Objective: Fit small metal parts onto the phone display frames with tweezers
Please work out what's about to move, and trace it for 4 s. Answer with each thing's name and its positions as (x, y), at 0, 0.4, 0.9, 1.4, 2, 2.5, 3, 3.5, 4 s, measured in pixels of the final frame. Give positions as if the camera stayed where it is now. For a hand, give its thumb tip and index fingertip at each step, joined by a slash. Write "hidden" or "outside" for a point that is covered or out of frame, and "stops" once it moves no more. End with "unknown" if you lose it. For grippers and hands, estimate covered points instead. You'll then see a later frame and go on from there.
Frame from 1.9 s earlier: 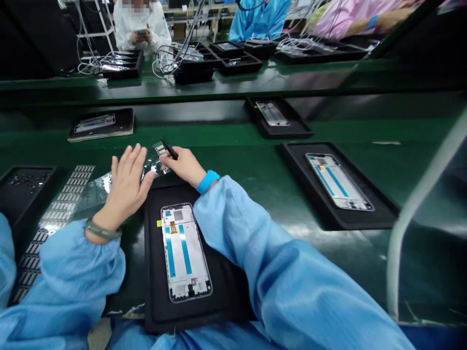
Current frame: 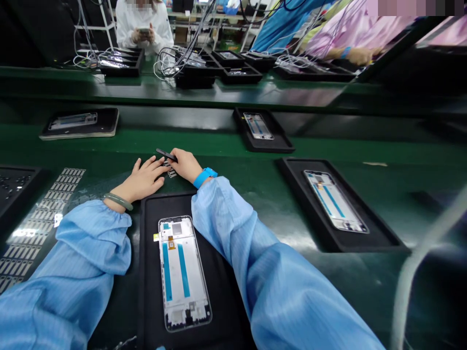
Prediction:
black tweezers: (166, 155) (166, 155) (167, 156) (164, 156) (170, 155) (169, 158) (172, 155) (168, 156) (175, 158)

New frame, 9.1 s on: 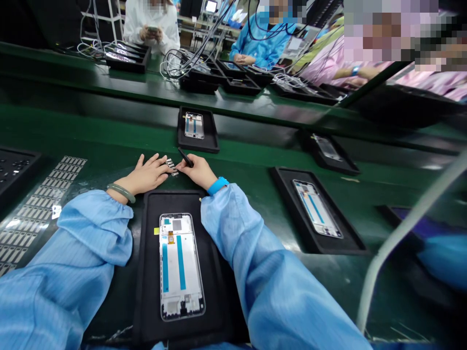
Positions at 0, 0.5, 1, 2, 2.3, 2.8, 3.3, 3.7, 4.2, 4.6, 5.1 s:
black tweezers: (185, 157) (179, 164) (181, 163) (184, 164) (182, 166) (182, 167) (186, 164) (184, 166) (191, 161) (187, 164) (222, 175)
clear plastic sheet with metal parts: (128, 180) (128, 180) (128, 180) (128, 179) (128, 179) (128, 180) (128, 179) (128, 180) (128, 179) (132, 177) (172, 170)
left hand: (166, 175)/(172, 171) (167, 175)/(172, 170) (167, 175)/(173, 170) (167, 175)/(172, 171) (167, 176)/(171, 171) (167, 175)/(172, 171) (167, 175)/(172, 171) (167, 176)/(172, 172) (167, 175)/(172, 172) (171, 179)/(173, 167) (165, 169)/(166, 160)
right hand: (180, 167)/(180, 168) (182, 170)/(179, 170) (180, 169)/(180, 170) (183, 171)/(182, 172) (181, 171)/(181, 173) (182, 172)/(181, 173) (183, 172)/(183, 173) (181, 171)/(182, 173) (183, 168)/(184, 169) (182, 168)/(177, 159) (217, 180)/(220, 174)

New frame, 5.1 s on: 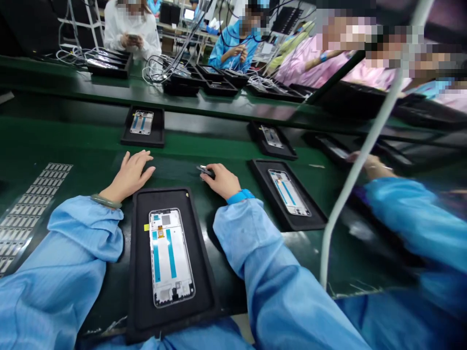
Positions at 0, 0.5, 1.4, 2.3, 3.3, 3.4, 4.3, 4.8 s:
black tweezers: (207, 171) (224, 186) (268, 196) (263, 198) (265, 189) (262, 186) (241, 188) (236, 177)
clear plastic sheet with metal parts: (159, 169) (178, 173) (201, 178) hidden (206, 176) stops
black tray with phone display frame: (144, 126) (144, 126) (144, 126) (144, 126) (144, 126) (144, 126) (144, 126) (115, 117)
small metal part: hidden hidden hidden (232, 210) (237, 189) (232, 190) (209, 190) (208, 173)
left hand: (152, 169)/(153, 160) (210, 214)/(211, 196) (232, 213)/(236, 206) unknown
right hand: (202, 176)/(205, 170) (218, 189)/(218, 179) (251, 190)/(256, 193) (248, 192)/(251, 195) (254, 178)/(253, 180) (249, 175)/(247, 177) (220, 182)/(222, 180) (230, 172)/(226, 173)

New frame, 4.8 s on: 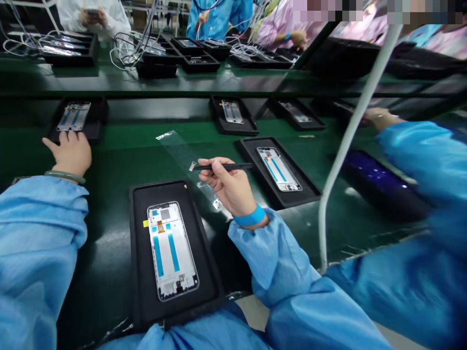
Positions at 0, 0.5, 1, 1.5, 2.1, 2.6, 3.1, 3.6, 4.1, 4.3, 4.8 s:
black tweezers: (223, 166) (227, 167) (224, 175) (193, 188) (184, 191) (184, 191) (185, 189) (179, 183) (176, 189) (176, 187) (167, 194)
black tray with phone display frame: (77, 120) (113, 163) (167, 229) (186, 277) (181, 257) (181, 255) (180, 255) (179, 254) (177, 252) (176, 252) (169, 255)
small metal part: (193, 166) (198, 168) (197, 181) (164, 204) (157, 208) (157, 207) (156, 206) (156, 205) (156, 206) (155, 206) hidden
right hand: (215, 162)/(212, 164) (218, 160)/(217, 162) (216, 171)/(211, 170) (175, 191)/(178, 191) (162, 197)/(168, 197) (162, 198)/(167, 198) (165, 192)/(170, 190) (160, 193)/(165, 189) (163, 196)/(164, 194) (163, 195)/(164, 192) (158, 199)/(155, 197)

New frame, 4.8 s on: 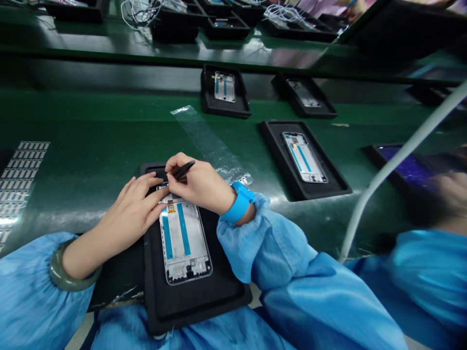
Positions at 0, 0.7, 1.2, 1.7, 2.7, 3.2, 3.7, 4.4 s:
black tweezers: (181, 171) (190, 166) (189, 168) (193, 162) (238, 157) (193, 160) (212, 142) (180, 167)
clear plastic sheet with metal parts: (209, 146) (209, 146) (209, 146) (209, 146) (223, 149) (233, 153) stops
right hand: (171, 176)/(167, 173) (172, 173)/(175, 171) (171, 176)/(173, 174) (176, 170)/(178, 168) (235, 151)/(219, 154) (176, 165)/(180, 162) (202, 146)/(195, 146) (175, 170)/(173, 162)

